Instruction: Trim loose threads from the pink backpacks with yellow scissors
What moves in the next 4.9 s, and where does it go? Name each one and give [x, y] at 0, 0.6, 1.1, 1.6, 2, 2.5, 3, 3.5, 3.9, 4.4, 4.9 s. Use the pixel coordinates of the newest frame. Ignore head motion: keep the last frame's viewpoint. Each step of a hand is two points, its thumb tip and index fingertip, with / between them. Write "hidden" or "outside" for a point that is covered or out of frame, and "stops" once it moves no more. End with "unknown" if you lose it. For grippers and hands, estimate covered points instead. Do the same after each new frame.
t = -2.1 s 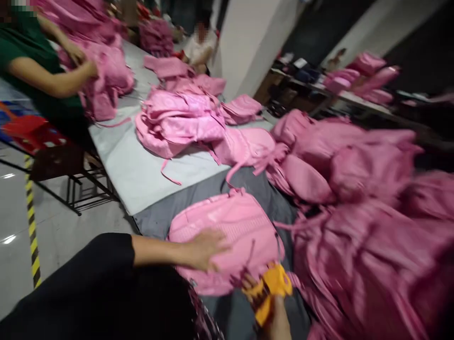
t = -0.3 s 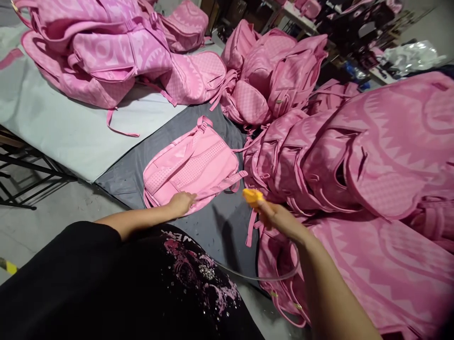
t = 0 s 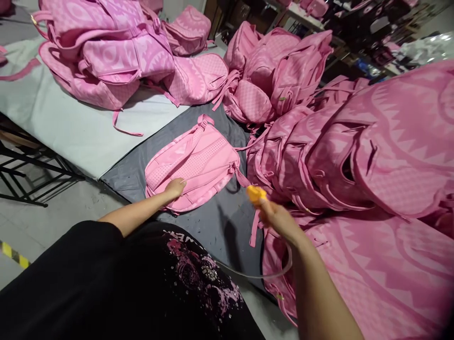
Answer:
pink backpack with mesh back panel: [192, 168] [192, 167] [192, 164] [194, 165] [208, 167] [215, 170] [218, 168] [217, 168] [214, 168] stops
yellow air blow gun with hose: [256, 195] [243, 210] [228, 209] [222, 209] [191, 219] [214, 221] stops
left hand: [186, 183]/[187, 185] [185, 184]/[188, 180] [182, 183]/[184, 182] [203, 182]/[205, 174] [226, 188]/[221, 187] [231, 205]/[228, 202] [234, 200]/[228, 198] [232, 200]/[229, 197] [234, 194]/[226, 196] stops
right hand: [253, 201]/[253, 214] [243, 210]/[241, 222] [225, 211]/[221, 221] [220, 211]/[213, 219] [190, 227]/[185, 216] [245, 203]/[241, 200] [245, 202]/[243, 207] [237, 199]/[235, 198] [236, 213]/[233, 221] [239, 199]/[234, 199] [249, 198]/[246, 200]

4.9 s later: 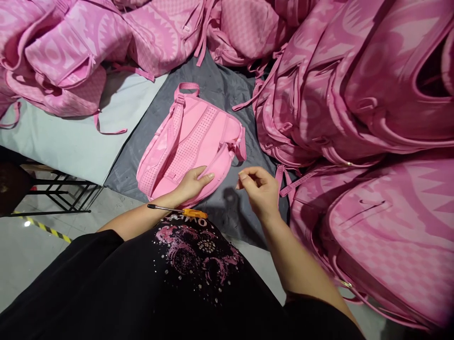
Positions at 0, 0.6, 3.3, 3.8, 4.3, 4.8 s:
pink backpack with mesh back panel: [189, 149] [187, 149] hidden hidden hidden [162, 148]
yellow air blow gun with hose: [194, 214] [211, 210] [137, 265] stops
dark grey table cloth: [231, 194] [231, 194] [233, 179] [232, 194] [231, 178] [225, 195]
left hand: [216, 175]/[216, 177] [214, 177]/[218, 161] unknown
right hand: [239, 176]/[237, 178] [209, 213]/[205, 211] [236, 229]/[234, 228] [222, 250]/[225, 245] [184, 220]/[184, 212] [162, 231]/[164, 225]

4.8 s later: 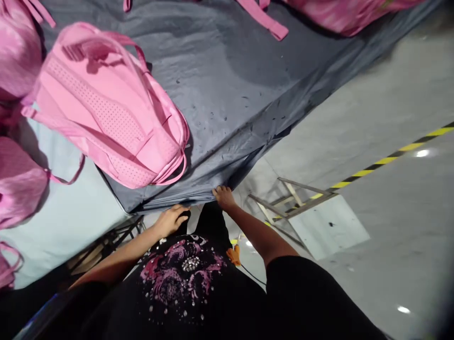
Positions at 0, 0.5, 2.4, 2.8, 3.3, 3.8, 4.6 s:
dark grey table cloth: [223, 104] [228, 100] [229, 110] [224, 112] [227, 93] [229, 94] [249, 109]
left hand: [182, 214]/[187, 208] [174, 219]/[177, 212] [247, 193]/[240, 184] [281, 177]/[281, 175] [316, 149]/[314, 130] [341, 146]/[334, 144] [375, 57]/[364, 58]
right hand: [217, 194]/[213, 189] [226, 207]/[218, 205] [270, 171]/[266, 173] [326, 119]/[313, 117] [351, 131]/[341, 130] [395, 87]/[378, 78] outside/[430, 81]

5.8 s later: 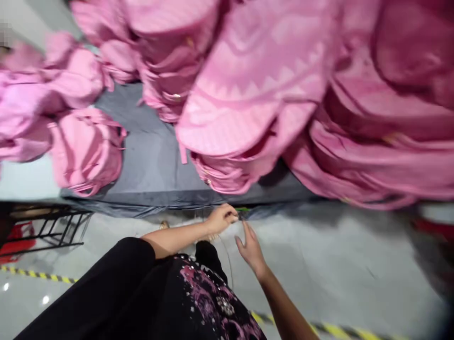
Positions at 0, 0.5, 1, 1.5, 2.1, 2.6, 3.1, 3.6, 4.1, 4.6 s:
pink backpack with mesh back panel: [87, 151] [87, 151] [87, 151] [91, 150] [91, 150] [85, 149] [73, 145] stops
black thread snips: [235, 215] [137, 211] [105, 187] [93, 153] [92, 141] [84, 135] [79, 134] [74, 135] [72, 134] [67, 125]
left hand: [236, 219]/[237, 218] [134, 214]/[137, 212] [66, 186]/[69, 183] [95, 170]/[91, 162] [88, 159]/[93, 163] [65, 124]/[74, 118] [61, 129]/[64, 123] [59, 125]/[62, 128] [55, 125]/[58, 128] [51, 125]/[53, 128]
right hand: [236, 236]/[240, 221] [131, 216]/[137, 211] [97, 192]/[107, 192] [83, 158]/[97, 160] [84, 143]/[94, 147] [76, 135]/[87, 137] [74, 136]/[82, 132] [69, 137]/[77, 134] [66, 136]/[74, 134] [59, 124]/[69, 127]

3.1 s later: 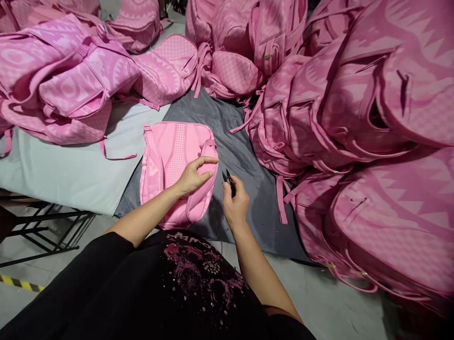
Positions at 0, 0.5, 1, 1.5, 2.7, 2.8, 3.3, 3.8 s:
black thread snips: [230, 182] [219, 179] [217, 178] [230, 171] [216, 170] [215, 170] [211, 167] [208, 167]
left hand: [217, 172]/[218, 162] [213, 164]/[209, 166] [212, 165]/[207, 166] [209, 164]/[205, 165] [207, 160]/[205, 159] [206, 159]/[204, 159] [198, 152]/[197, 158] [196, 152]/[196, 155]
right hand: [226, 184]/[226, 177] [214, 182]/[216, 175] [212, 180]/[213, 174] [221, 167]/[223, 169] [210, 167]/[209, 177] [209, 167]/[207, 176] [206, 166]/[207, 162] [207, 171]/[206, 162]

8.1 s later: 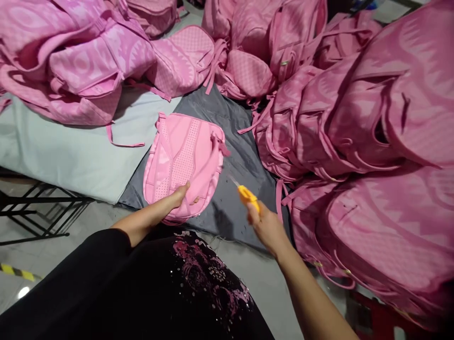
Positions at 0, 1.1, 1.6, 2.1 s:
pink backpack with mesh back panel: [184, 167] [195, 172] [196, 170] [200, 171]
yellow air blow gun with hose: [248, 196] [242, 183] [257, 202] [239, 192]
left hand: [189, 181]/[198, 189] [174, 183]/[188, 190] [165, 182]/[168, 186] [167, 187]/[173, 188]
right hand: [249, 202]/[248, 210] [241, 193]/[242, 203] [257, 208]/[259, 212] [244, 195]/[241, 200]

